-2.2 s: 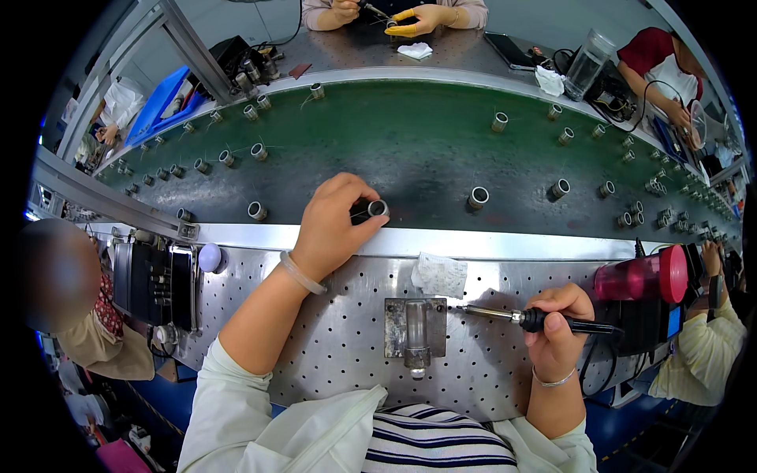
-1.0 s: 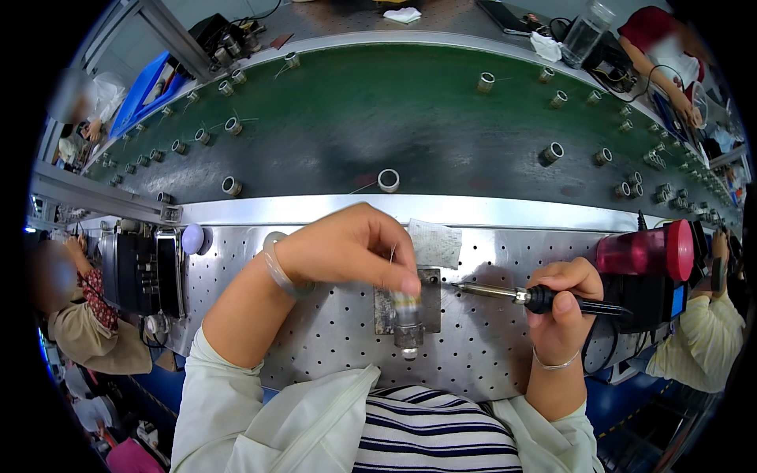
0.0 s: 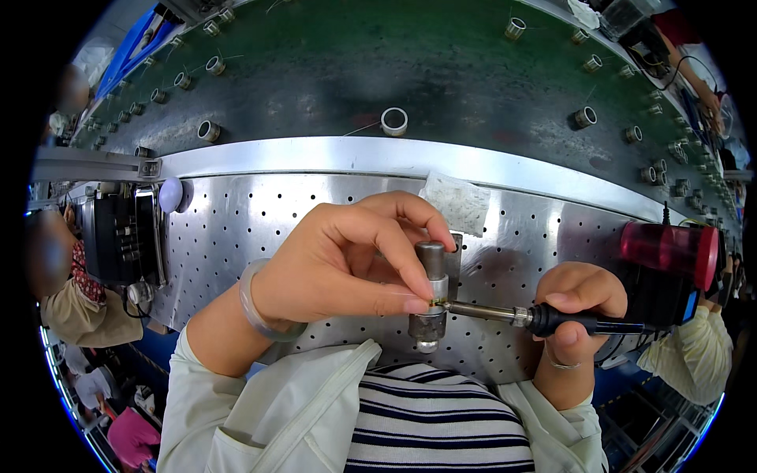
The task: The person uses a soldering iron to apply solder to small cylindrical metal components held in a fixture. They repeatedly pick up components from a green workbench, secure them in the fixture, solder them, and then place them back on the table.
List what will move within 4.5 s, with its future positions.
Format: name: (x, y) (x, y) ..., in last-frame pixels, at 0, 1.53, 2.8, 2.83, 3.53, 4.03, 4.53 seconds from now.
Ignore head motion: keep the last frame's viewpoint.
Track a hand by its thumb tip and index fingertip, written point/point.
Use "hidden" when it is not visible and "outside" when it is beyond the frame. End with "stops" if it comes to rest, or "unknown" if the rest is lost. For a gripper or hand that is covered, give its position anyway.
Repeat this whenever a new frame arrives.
black soldering iron: (544, 319) (565, 319) (557, 320) (557, 320) (560, 320) (596, 297) (580, 279)
small metal cylinder with wires: (434, 296) (447, 295) (454, 294) (454, 294) (459, 297) (399, 98) (322, 70)
left hand: (419, 311)/(426, 287) (437, 307)/(467, 208) (441, 307)/(470, 210) (441, 307)/(470, 210) (450, 307)/(470, 213) (393, 107)/(399, 51) (293, 69)/(261, 30)
right hand: (547, 335)/(558, 298) (572, 336)/(580, 299) (557, 337)/(570, 304) (556, 338)/(569, 305) (560, 336)/(573, 301) (624, 300)/(607, 278) (619, 285)/(604, 271)

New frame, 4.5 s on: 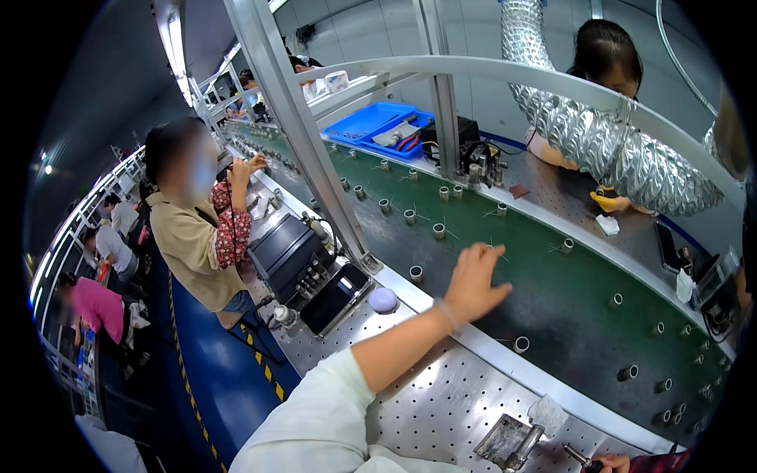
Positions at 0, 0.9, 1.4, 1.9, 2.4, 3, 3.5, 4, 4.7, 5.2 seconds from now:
black soldering iron: (590, 465) (610, 444) (611, 431) (620, 456) outside outside outside outside outside outside
small metal cylinder with wires: (529, 309) (481, 249) stops
left hand: (507, 287)/(504, 249) (503, 334)/(509, 329) (499, 324)/(506, 319) outside outside outside outside outside outside outside
right hand: (610, 469)/(606, 465) (618, 437)/(611, 446) (620, 422)/(611, 431) (628, 452)/(627, 451) outside outside unknown

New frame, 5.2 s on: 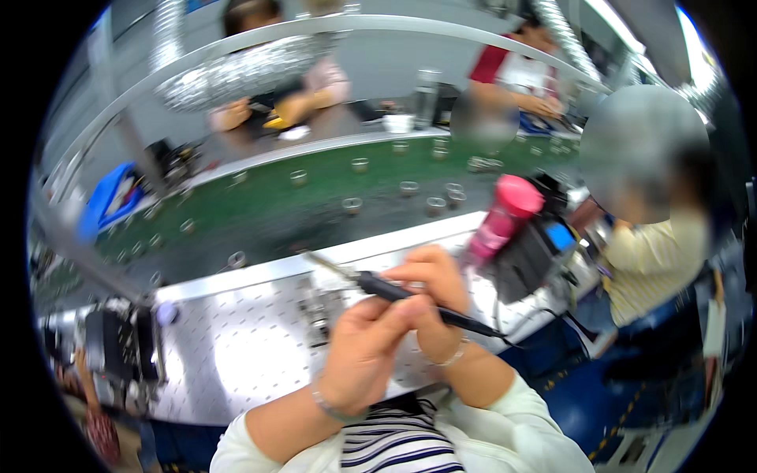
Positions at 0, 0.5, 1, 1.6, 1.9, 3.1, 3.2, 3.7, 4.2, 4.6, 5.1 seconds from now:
black soldering iron: (395, 293) (448, 231) (434, 246) (434, 250) (446, 244) (390, 287) stops
small metal cylinder with wires: (408, 189) (408, 189) (408, 189) (408, 189) (397, 195) (322, 315) (320, 313) (324, 312) (325, 311) (326, 311) (331, 316)
left hand: (402, 305)/(416, 292) (306, 330)/(316, 301) (339, 226)/(332, 192) (341, 221)/(325, 194) (392, 200)/(399, 181) (310, 313)/(317, 282) (309, 314)/(312, 283) (312, 316)/(308, 300) (313, 319)/(307, 305) (314, 320)/(308, 304) (313, 306)/(328, 276)
right hand: (399, 301)/(394, 270) (491, 220)/(451, 209) (445, 230)/(435, 233) (446, 232)/(435, 238) (460, 230)/(445, 232) (396, 282)/(396, 272) (393, 282)/(396, 274) (390, 297)/(394, 281) stops

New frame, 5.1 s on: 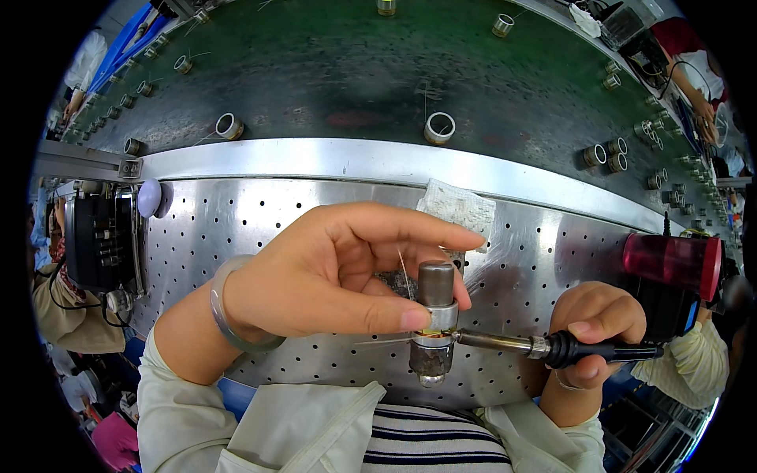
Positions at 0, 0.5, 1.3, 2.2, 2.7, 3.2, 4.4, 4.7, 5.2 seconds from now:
black soldering iron: (564, 348) (577, 344) (574, 343) (573, 352) (582, 345) (613, 320) (637, 335) (634, 340) (609, 330)
small metal cylinder with wires: (439, 320) (439, 322) (442, 324) (446, 324) (451, 323) (244, 44) (202, 60) stops
small metal cylinder with wires: (593, 155) (593, 155) (593, 155) (593, 155) (593, 155) (593, 155) (554, 148) (500, 167) (448, 309)
left hand: (422, 321)/(466, 238) (428, 340)/(468, 230) (421, 331)/(464, 227) (435, 334)/(463, 231) (443, 337)/(473, 232) (264, 61)/(264, 37) (562, 160)/(562, 134) (511, 190)/(516, 161) (443, 315)/(485, 231)
right hand: (565, 374)/(580, 331) (599, 360)/(597, 322) (599, 359)/(597, 314) (575, 382)/(592, 333) (599, 365)/(603, 321) (639, 320)/(621, 301) (654, 338)/(645, 317) (647, 345)/(645, 322) (636, 336)/(622, 311)

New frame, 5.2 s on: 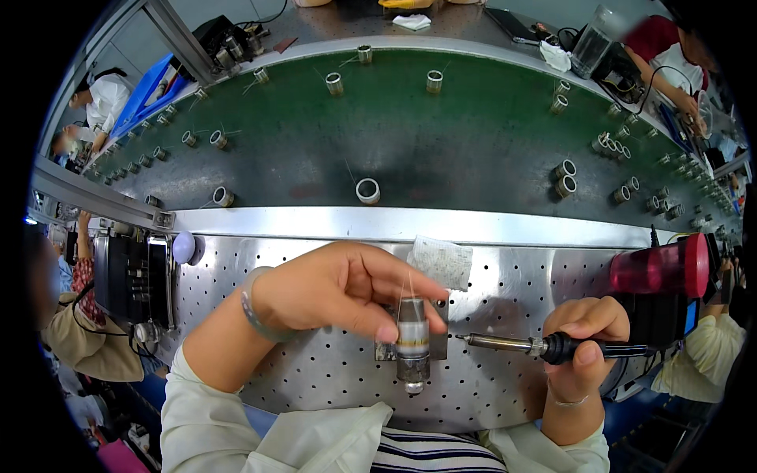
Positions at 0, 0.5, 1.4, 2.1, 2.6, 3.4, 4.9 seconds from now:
black soldering iron: (559, 348) (533, 356) (535, 356) (537, 363) (556, 350) (547, 353) (569, 342)
small metal cylinder with wires: (413, 337) (419, 335) (425, 340) (428, 339) (428, 338) (436, 341) (442, 340)
left hand: (394, 336)/(441, 273) (408, 348)/(424, 308) (412, 359)/(410, 345) (419, 348)/(452, 266) (413, 344)/(447, 254) (426, 351)/(456, 267) (429, 345)/(463, 266)
right hand: (584, 350)/(576, 329) (542, 366)/(547, 333) (544, 368)/(550, 334) (536, 378)/(552, 344) (578, 354)/(575, 325) (562, 362)/(564, 332) (593, 347)/(585, 324)

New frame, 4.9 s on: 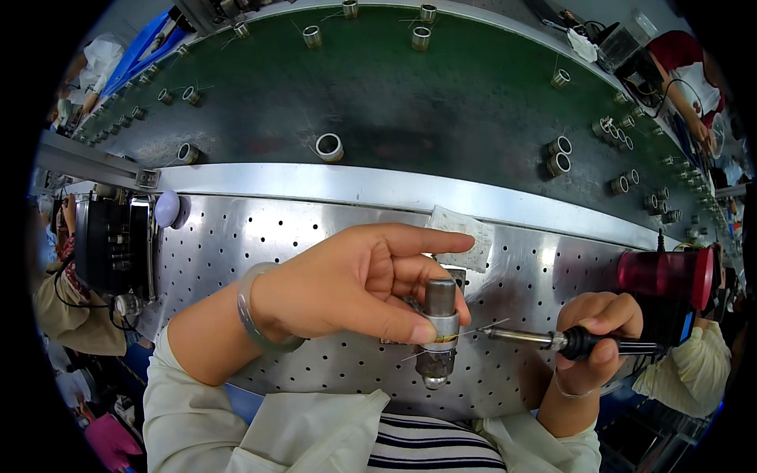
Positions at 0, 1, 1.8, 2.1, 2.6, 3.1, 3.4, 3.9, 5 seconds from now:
black soldering iron: (576, 343) (555, 360) (580, 342) (599, 324) (596, 328) (604, 338) (606, 345) (584, 335) (572, 350)
small metal cylinder with wires: (441, 331) (445, 331) (453, 329) (404, 150) (289, 101) (232, 83) stops
small metal cylinder with wires: (559, 145) (559, 145) (559, 145) (559, 145) (559, 145) (560, 138) (518, 195) (464, 334) (472, 332)
left hand: (427, 336)/(467, 244) (435, 339)/(466, 242) (439, 340)/(477, 240) (393, 161)/(407, 95) (305, 64)/(304, 21) (517, 142)/(535, 131) (457, 198)/(463, 174) (433, 337)/(482, 262) (455, 353)/(463, 335)
right hand: (602, 352)/(592, 324) (556, 378)/(569, 343) (600, 354)/(593, 324) (626, 320)/(610, 308) (610, 327)/(603, 314) (607, 333)/(610, 321) (614, 346)/(613, 329) (606, 338)/(596, 318) (581, 363)/(587, 331)

